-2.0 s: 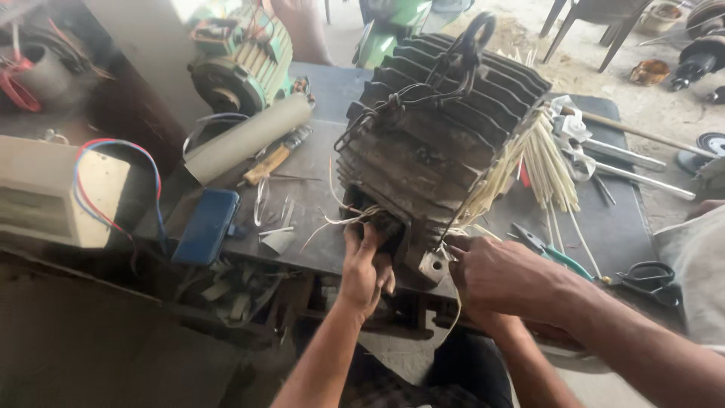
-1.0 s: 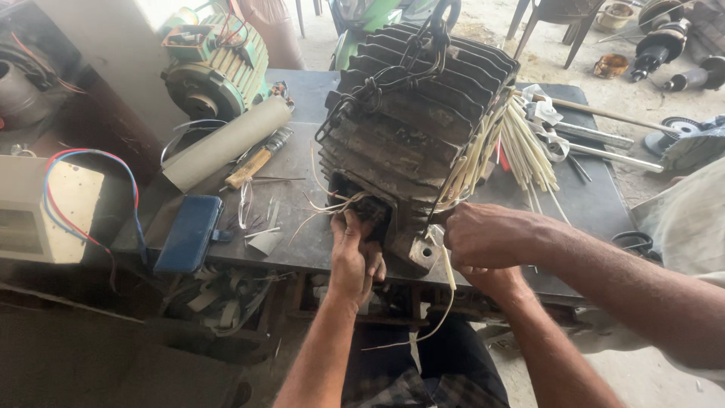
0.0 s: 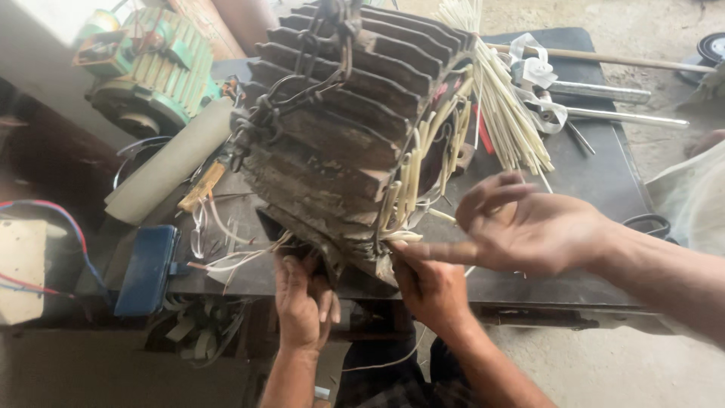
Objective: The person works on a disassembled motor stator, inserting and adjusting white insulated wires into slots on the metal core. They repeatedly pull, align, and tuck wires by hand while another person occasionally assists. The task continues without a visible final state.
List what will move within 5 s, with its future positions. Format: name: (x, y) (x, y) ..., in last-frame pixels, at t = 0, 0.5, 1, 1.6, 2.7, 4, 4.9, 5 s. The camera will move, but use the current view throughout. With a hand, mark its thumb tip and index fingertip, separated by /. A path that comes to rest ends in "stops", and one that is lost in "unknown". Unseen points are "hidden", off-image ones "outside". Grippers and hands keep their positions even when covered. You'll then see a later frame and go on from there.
white insulated lead wire: (442, 216) (454, 220) (459, 230) (456, 230) (463, 225) (458, 239) (451, 229) (452, 229)
left hand: (286, 260)/(292, 231) (286, 261)/(295, 233) (288, 260)/(297, 231) (298, 260)/(299, 233) (295, 265)/(298, 235) (285, 273)/(292, 230) (292, 266)/(293, 238) (277, 271)/(283, 243)
right hand: (435, 211)/(462, 199) (421, 228)/(415, 227) (411, 257)/(402, 243) (411, 261)/(400, 245) (403, 249)/(390, 238) (415, 266)/(405, 256) (435, 261)/(425, 249) (438, 254)/(426, 249)

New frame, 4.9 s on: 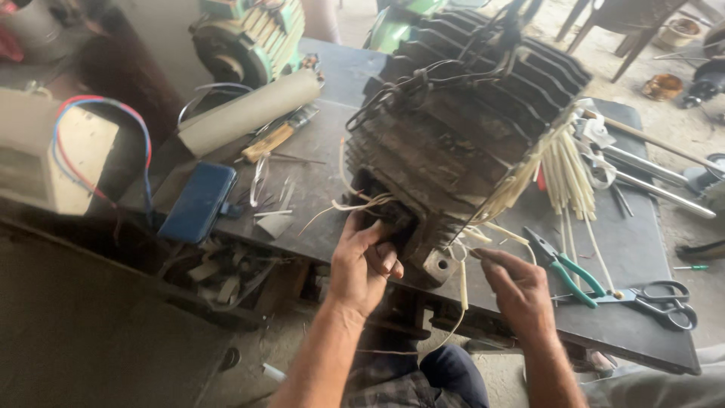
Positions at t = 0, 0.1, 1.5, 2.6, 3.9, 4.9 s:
white insulated lead wire: (512, 237) (513, 236) (520, 222) (550, 279) (570, 222) (526, 209)
left hand: (376, 223)/(375, 201) (361, 224)/(367, 203) (385, 307)/(391, 299) (454, 276)/(444, 271) (423, 321)/(422, 317) (403, 252)/(403, 209)
right hand: (490, 260)/(479, 249) (496, 255)/(480, 249) (488, 243)/(484, 245) (486, 314)/(484, 303) (486, 238)/(483, 227) (486, 232)/(471, 231)

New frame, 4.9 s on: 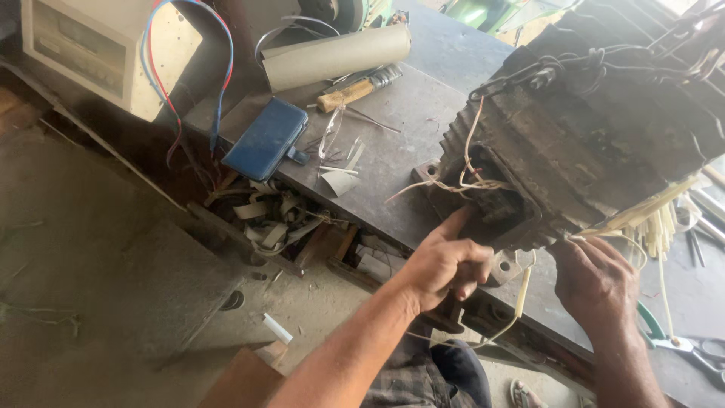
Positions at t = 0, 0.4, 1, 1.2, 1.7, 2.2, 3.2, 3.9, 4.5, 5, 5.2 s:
white insulated lead wire: (632, 241) (627, 246) (633, 252) (634, 251) (626, 257) (630, 273) (608, 263) (471, 224) (595, 249) (457, 218) (460, 219)
left hand: (486, 253)/(487, 205) (485, 256)/(497, 210) (496, 268)/(495, 213) (499, 271)/(496, 214) (484, 265)/(484, 216) (487, 234)/(490, 217) (484, 228)/(492, 226) (467, 233)/(466, 230) (473, 231)/(456, 226) (439, 234)/(424, 233) (436, 234)/(421, 234)
right hand: (571, 254)/(556, 248) (551, 254)/(558, 263) (561, 264)/(556, 253) (563, 261)/(558, 254) (553, 264)/(555, 262) (556, 262)/(568, 253) (578, 289)/(584, 292) (570, 274)/(578, 273) (562, 269)/(565, 265) (575, 265)/(582, 257) (569, 270)/(577, 264)

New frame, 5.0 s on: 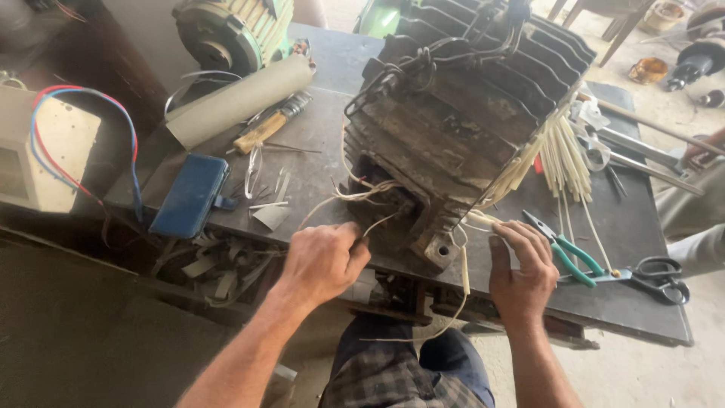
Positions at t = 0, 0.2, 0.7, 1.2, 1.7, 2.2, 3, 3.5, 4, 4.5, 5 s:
white insulated lead wire: (377, 223) (384, 223) (371, 233) (367, 241) (381, 259) (380, 259) (386, 248) (387, 243) (386, 247) (386, 256) (378, 264)
left hand: (364, 243)/(352, 245) (362, 244)/(350, 247) (341, 256)/(325, 261) (320, 273)/(307, 282) (343, 305)/(331, 316) (348, 314)/(336, 330) (356, 285)/(350, 299) (332, 273)/(328, 292) (331, 284)/(330, 303) (324, 274)/(330, 297) (396, 356)/(388, 323)
right hand: (492, 236)/(494, 227) (490, 241)/(494, 235) (504, 226)/(489, 221) (487, 224)/(488, 214) (487, 219)/(471, 213) (486, 214)/(477, 208) (487, 201)/(460, 212) (483, 218)/(466, 212) (471, 225)/(471, 207) (490, 233)/(490, 219) (462, 358)/(455, 341)

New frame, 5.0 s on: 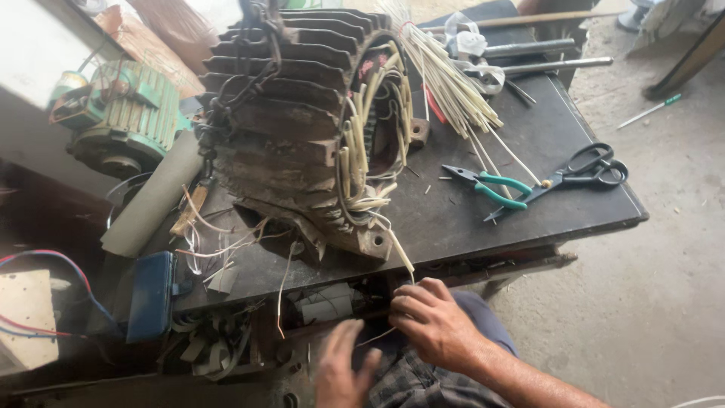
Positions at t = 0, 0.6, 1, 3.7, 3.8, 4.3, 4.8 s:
white lead wire with cream sleeve: (412, 280) (433, 287) (432, 277) (444, 257) (444, 257) (433, 262) (387, 303)
left hand: (372, 349)/(355, 323) (417, 342)/(418, 332) (393, 332)/(396, 323) unknown
right hand: (408, 329)/(393, 317) (392, 238)/(401, 234) (405, 218)/(412, 221) (403, 308)/(406, 301) (401, 308)/(405, 301) (405, 304)/(401, 302) (403, 308)/(394, 299)

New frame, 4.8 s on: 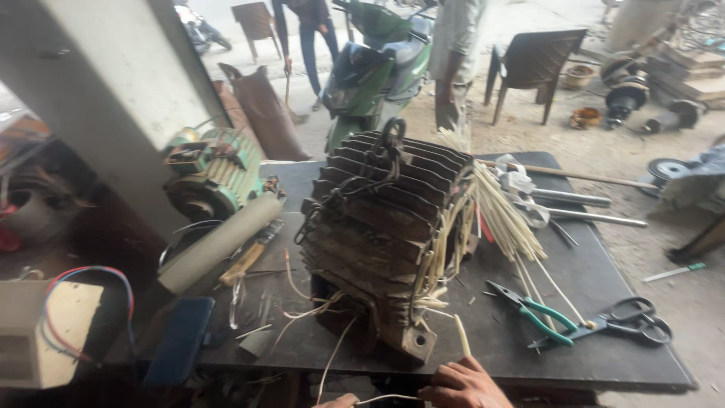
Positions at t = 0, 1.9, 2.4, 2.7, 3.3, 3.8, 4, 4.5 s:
white lead wire with cream sleeve: (402, 396) (415, 378) (448, 362) (459, 342) (449, 331) (428, 327) (429, 327) (431, 322)
left hand: (345, 401)/(347, 396) (377, 378)/(380, 364) (422, 349)/(428, 340) (439, 330)/(445, 326) (444, 327)/(448, 335) (359, 362)/(357, 360) (342, 345)/(341, 349) (327, 316)/(314, 318)
right hand: (428, 403)/(419, 391) (449, 371)/(447, 363) (472, 367)/(468, 359) (479, 350)/(475, 343) (466, 347)/(468, 342) (447, 343)/(442, 335) (450, 346)/(445, 337) (451, 338)/(445, 329)

